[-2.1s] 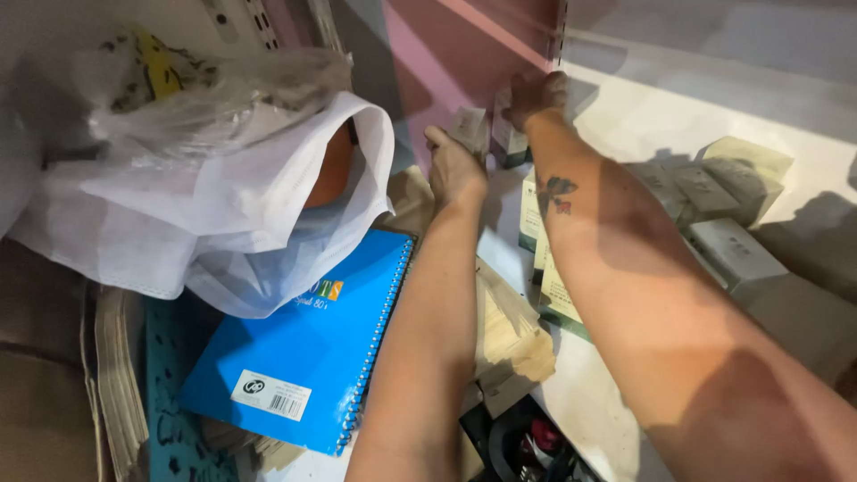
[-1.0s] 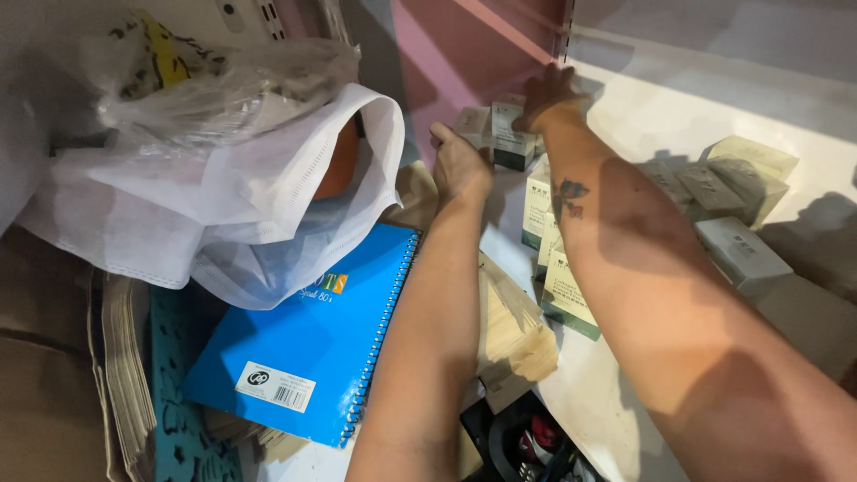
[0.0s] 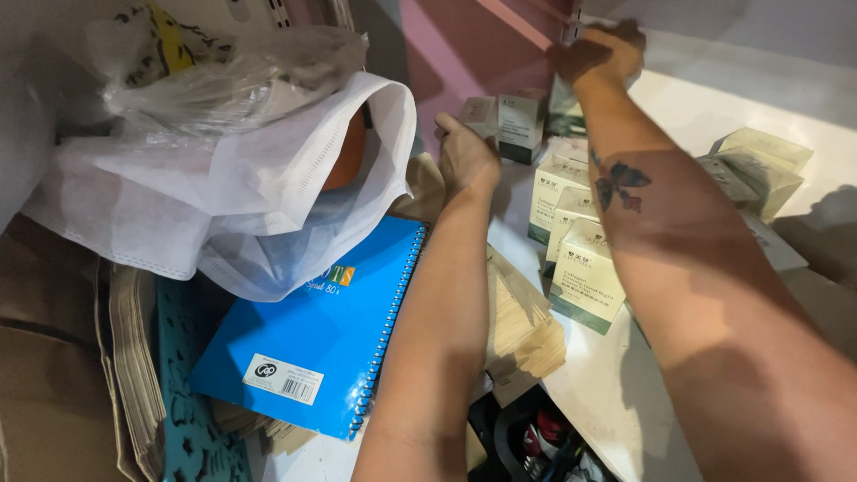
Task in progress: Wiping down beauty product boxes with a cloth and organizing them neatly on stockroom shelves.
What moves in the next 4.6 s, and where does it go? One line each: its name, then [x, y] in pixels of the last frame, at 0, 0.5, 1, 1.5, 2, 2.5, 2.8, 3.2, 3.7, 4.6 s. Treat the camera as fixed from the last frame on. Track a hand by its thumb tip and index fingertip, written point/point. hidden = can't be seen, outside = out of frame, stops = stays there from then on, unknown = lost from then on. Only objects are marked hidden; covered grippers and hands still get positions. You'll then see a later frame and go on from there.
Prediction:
cream and green product box: [479, 118] [476, 126] [477, 128] [471, 130] [451, 91] [422, 86] [417, 130] [416, 133] outside hidden
cream and green product box: [520, 127] [519, 143] [513, 143] [505, 142] [490, 105] [444, 23] [434, 81] [463, 77] hidden hidden
cream and green product box: [565, 104] hidden hidden hidden hidden outside [508, 59] [584, 57] hidden hidden
left hand: [490, 140]/[450, 121] [484, 146]/[446, 129] [486, 142]/[445, 124] [479, 142]/[439, 126] [462, 122]/[423, 99] [448, 122]/[411, 117] [434, 167]/[413, 162] [428, 177]/[380, 173] unknown
right hand: [547, 49]/[607, 42] [498, 105]/[535, 87] [485, 113]/[495, 89] [503, 146]/[513, 96] [485, 108]/[542, 77] [451, 41]/[503, 0] [460, 126]/[486, 104] [466, 141]/[505, 109] unknown

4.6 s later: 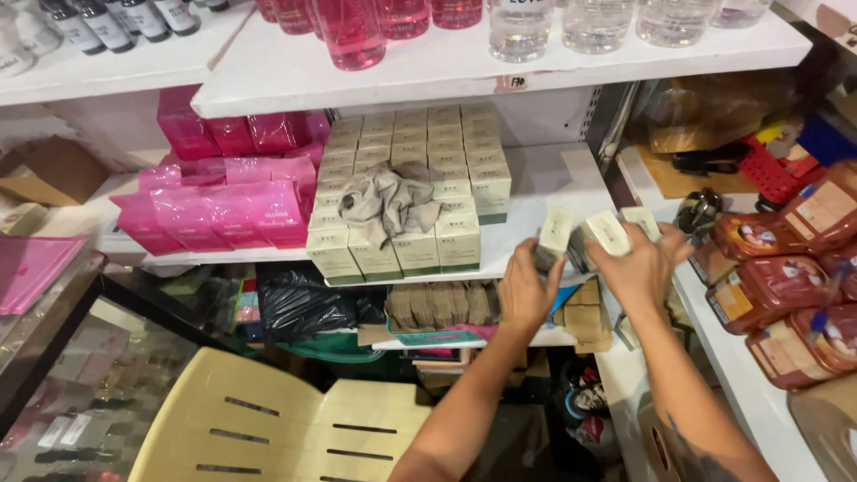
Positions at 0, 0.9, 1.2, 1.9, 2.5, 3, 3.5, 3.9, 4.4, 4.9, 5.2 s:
cream and green product box: [553, 238] [556, 224] [556, 224] [556, 224] [573, 232] [595, 319] [611, 337] [604, 305] [606, 333] [599, 306] [598, 332]
cream and green product box: [601, 240] [594, 215] stops
cream and green product box: [640, 226] [619, 218] [631, 219] stops
beige cleaning cloth: [388, 202] [388, 202] [386, 188] [636, 317] [652, 328] [613, 307] [683, 301] [594, 337] [639, 283] [590, 340] [617, 306]
left hand: [566, 260]/[533, 240] [485, 206]/[466, 192] [379, 204]/[347, 194] [623, 319]/[614, 286] [586, 259]/[555, 211] [621, 358]/[606, 295] [619, 340]/[611, 321] [571, 299]/[630, 313] [577, 306]/[628, 335] [570, 304]/[616, 320] [574, 306]/[621, 330]
right hand: [590, 248]/[622, 228] [586, 258]/[639, 200] [588, 260]/[637, 218] [679, 312]/[637, 292] [721, 332]/[669, 310] [599, 331]/[606, 292] [699, 289]/[696, 283] [573, 367]/[578, 316] [640, 270]/[642, 256] [564, 347]/[578, 301] [615, 281]/[621, 270]

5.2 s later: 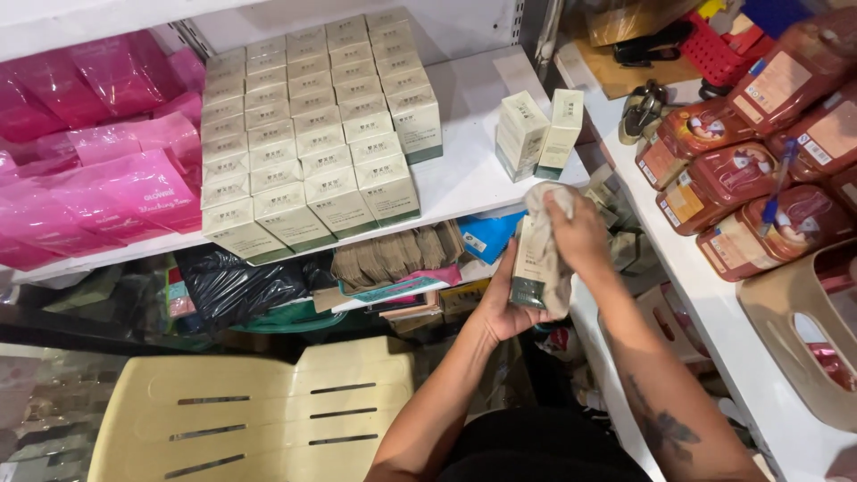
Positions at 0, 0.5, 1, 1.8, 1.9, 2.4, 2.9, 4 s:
cream and green product box: [533, 262] [521, 250] [515, 271] [497, 291] [482, 281] [525, 251] [553, 290] [544, 276]
beige cleaning cloth: [552, 228] [599, 241] [533, 237] [530, 245] [552, 240] [514, 292] [560, 237] [564, 304]
left hand: [507, 240]/[556, 255] [501, 239]/[545, 254] [502, 249]/[530, 265] [481, 260]/[522, 288] [463, 257]/[514, 282] [464, 255]/[536, 263] [517, 257]/[572, 274] [528, 261]/[554, 269]
right hand: [545, 205]/[551, 190] [623, 186]/[595, 193] [527, 245]/[522, 212] [530, 219]/[542, 201] [562, 209]/[561, 200] [471, 311]/[473, 256] [573, 203]/[586, 182] [568, 283]/[571, 252]

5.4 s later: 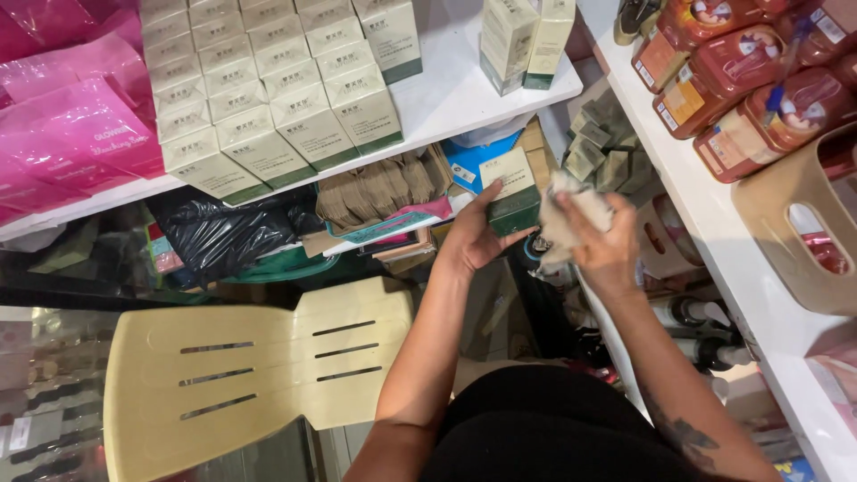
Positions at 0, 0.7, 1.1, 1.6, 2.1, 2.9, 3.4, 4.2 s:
cream and green product box: [510, 190] [534, 205] [551, 198] [544, 194] [535, 189] [521, 205] [505, 189] [525, 205]
beige cleaning cloth: [570, 218] [575, 166] [571, 209] [520, 210] [576, 161] [542, 197] [531, 192] [539, 184]
left hand: [496, 183]/[517, 183] [504, 186]/[524, 192] [538, 186]/[542, 191] [485, 181]/[550, 186] [555, 213]/[539, 177] [540, 212]/[536, 187] [477, 159]/[529, 163] [497, 173]/[495, 186]
right hand: [575, 229]/[555, 208] [577, 140]/[571, 137] [582, 177]/[560, 177] [497, 256]/[493, 207] [574, 135]/[570, 134] [539, 210]/[525, 177] [534, 226]/[519, 183] [530, 191]/[544, 163]

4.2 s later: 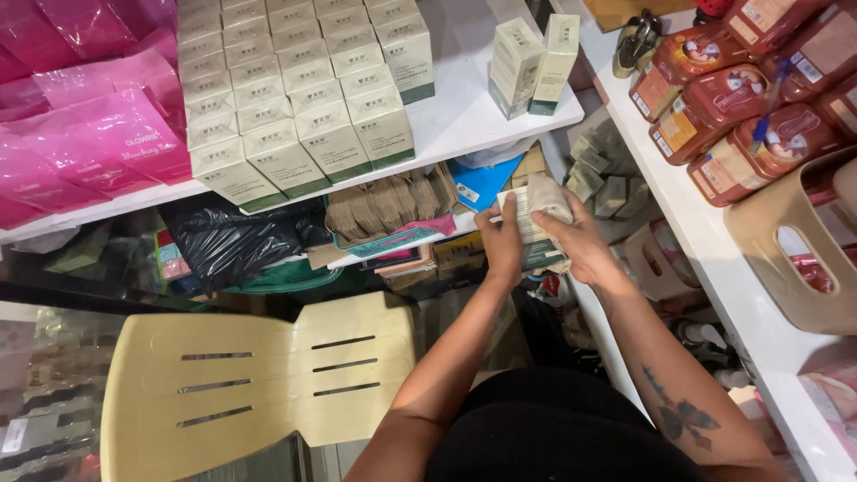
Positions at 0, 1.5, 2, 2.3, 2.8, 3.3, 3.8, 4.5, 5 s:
cream and green product box: [532, 228] [525, 194] [526, 192] [525, 220] [477, 166] [450, 121] [415, 103] [414, 83] [407, 84]
beige cleaning cloth: [546, 208] [509, 235] [528, 227] [531, 182] [521, 222] [476, 151] [447, 127] [433, 112] [472, 160]
left hand: [506, 196]/[502, 209] [485, 205]/[525, 202] [496, 196]/[534, 197] [499, 194]/[529, 193] [478, 170]/[468, 155] [448, 139]/[415, 110] [425, 161]/[403, 134] [430, 149]/[409, 134] [440, 148]/[415, 133]
right hand: [538, 213]/[551, 189] [512, 245]/[484, 229] [541, 244]/[514, 209] [533, 205]/[514, 165] [512, 188]/[507, 184] [460, 141]/[479, 113] [426, 131]/[453, 116] [408, 112]/[447, 100] [457, 159]/[473, 130]

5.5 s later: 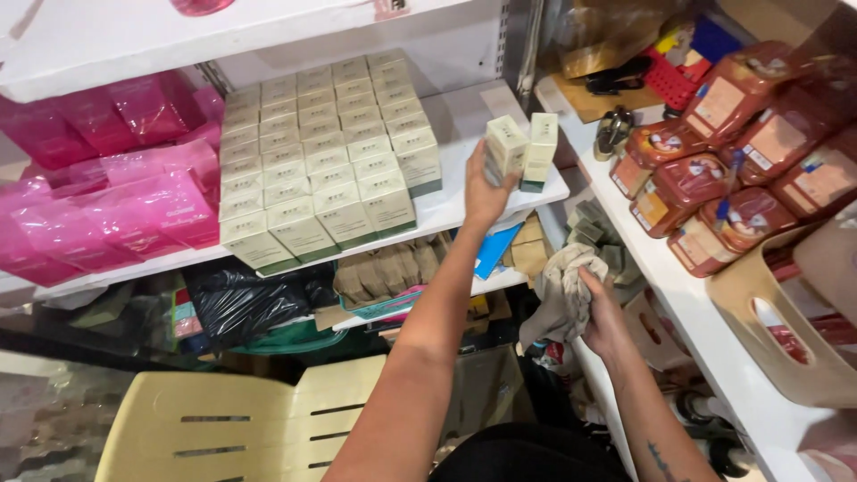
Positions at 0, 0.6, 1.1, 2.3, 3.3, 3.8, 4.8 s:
cream and green product box: [505, 149] [518, 267] [544, 282] [533, 290] [547, 287] [528, 304] [546, 290]
beige cleaning cloth: [564, 292] [539, 263] [574, 259] [566, 276] [604, 254] [550, 284] [598, 257]
left hand: [517, 174]/[482, 137] [498, 258]/[540, 267] [526, 269]/[559, 280] [524, 267]/[558, 282] [533, 279]/[555, 289] [520, 271]/[551, 280] [523, 279]/[556, 281]
right hand: [582, 268]/[582, 264] [547, 279]/[551, 252] [567, 245]/[577, 229] [570, 280]/[569, 255] [602, 247]/[603, 232] [555, 306]/[533, 280] [596, 247]/[596, 228]

